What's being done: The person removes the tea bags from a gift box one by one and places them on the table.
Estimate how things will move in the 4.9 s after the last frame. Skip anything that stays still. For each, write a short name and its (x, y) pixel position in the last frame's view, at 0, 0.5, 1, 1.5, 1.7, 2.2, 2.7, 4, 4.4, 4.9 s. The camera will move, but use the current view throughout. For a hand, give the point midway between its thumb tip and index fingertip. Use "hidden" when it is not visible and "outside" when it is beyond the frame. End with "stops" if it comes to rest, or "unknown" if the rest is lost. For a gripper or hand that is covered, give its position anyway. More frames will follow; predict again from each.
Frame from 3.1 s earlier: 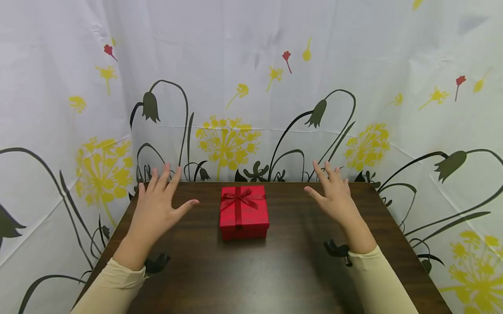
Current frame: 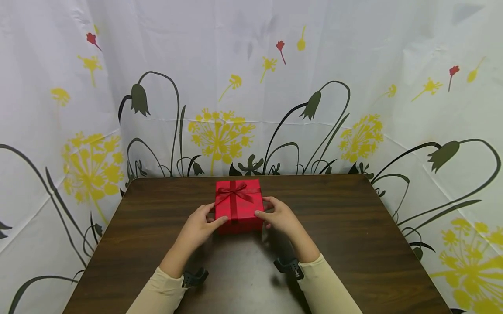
red gift box lid with ribbon bow: (239, 200) (239, 199) (240, 198) (240, 197) (240, 197) (240, 192) (239, 189) (212, 188) (199, 192) (187, 197)
left hand: (213, 210) (213, 209) (214, 207) (215, 206) (215, 205) (215, 203) (213, 201) (185, 207) (170, 212) (158, 214)
right hand: (248, 205) (248, 203) (249, 202) (249, 201) (249, 201) (250, 197) (249, 195) (228, 199) (215, 204) (204, 211)

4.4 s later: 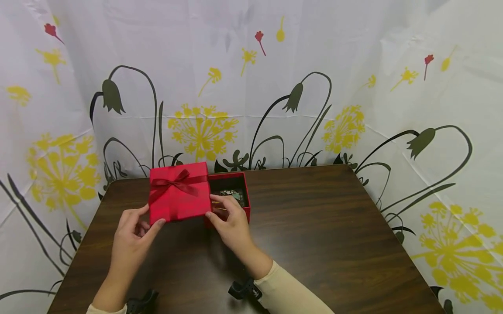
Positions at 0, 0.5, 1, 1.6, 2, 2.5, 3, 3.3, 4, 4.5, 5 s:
red gift box lid with ribbon bow: (180, 192) (167, 198) (160, 201) (160, 206) (162, 213) stops
left hand: (151, 214) (139, 217) (132, 217) (130, 219) (132, 222) (137, 224) (139, 226) (140, 225) (137, 223) (142, 212) (156, 196)
right hand: (198, 203) (187, 211) (178, 217) (172, 223) (170, 227) (170, 229) (172, 230) (172, 230) (168, 229) (173, 217) (187, 201)

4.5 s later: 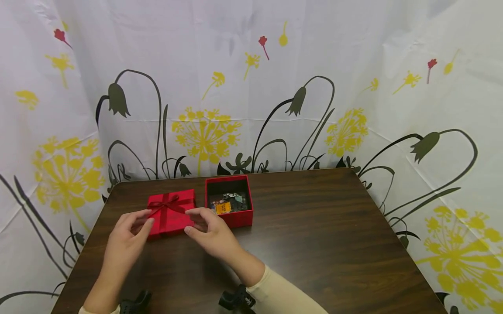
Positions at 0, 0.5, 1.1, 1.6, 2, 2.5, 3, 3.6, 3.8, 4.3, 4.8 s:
left hand: (146, 214) (160, 198) (175, 190) (192, 187) (204, 191) (208, 194) stops
right hand: (176, 219) (191, 203) (212, 189) (221, 185) (224, 183) (222, 183) (221, 186) (218, 189) (218, 190) (214, 192) (212, 194)

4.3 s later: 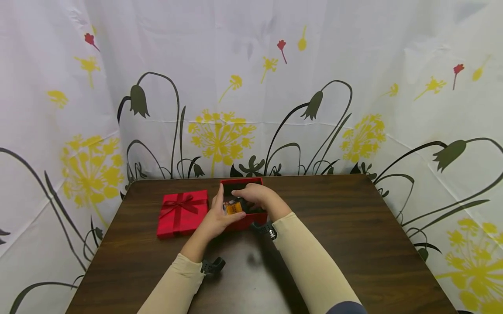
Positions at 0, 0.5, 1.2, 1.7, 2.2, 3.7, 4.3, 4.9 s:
patterned tea bag with yellow label: (233, 207) (231, 207) (231, 207) (233, 199) (232, 200) (296, 178) (297, 183) (292, 191)
right hand: (227, 194) (226, 196) (226, 199) (231, 191) (229, 194) (293, 178) (292, 184) (287, 193)

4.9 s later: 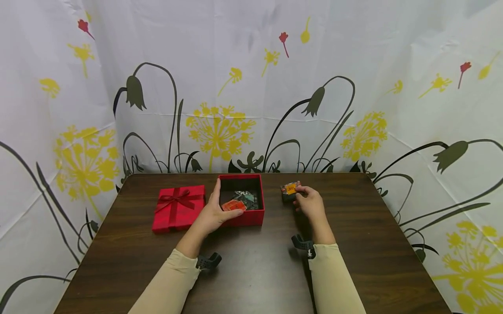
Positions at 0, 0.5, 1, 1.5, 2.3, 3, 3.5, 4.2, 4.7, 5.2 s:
right hand: (285, 191) (283, 196) (275, 197) (274, 198) (277, 193) (277, 185) (269, 183) (247, 184) (234, 185) (232, 181)

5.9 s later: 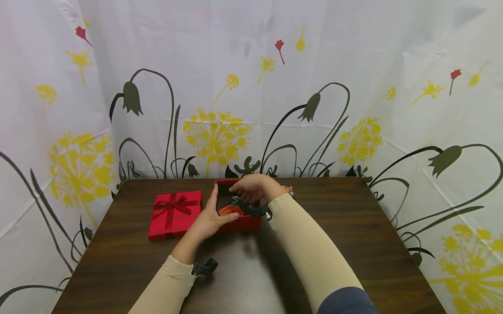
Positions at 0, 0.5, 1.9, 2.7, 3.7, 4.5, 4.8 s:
orange and black tea bag: (229, 210) (229, 210) (229, 208) (235, 193) (246, 182) (276, 185) (277, 186)
right hand: (225, 192) (222, 193) (224, 201) (224, 187) (234, 174) (273, 185) (274, 185)

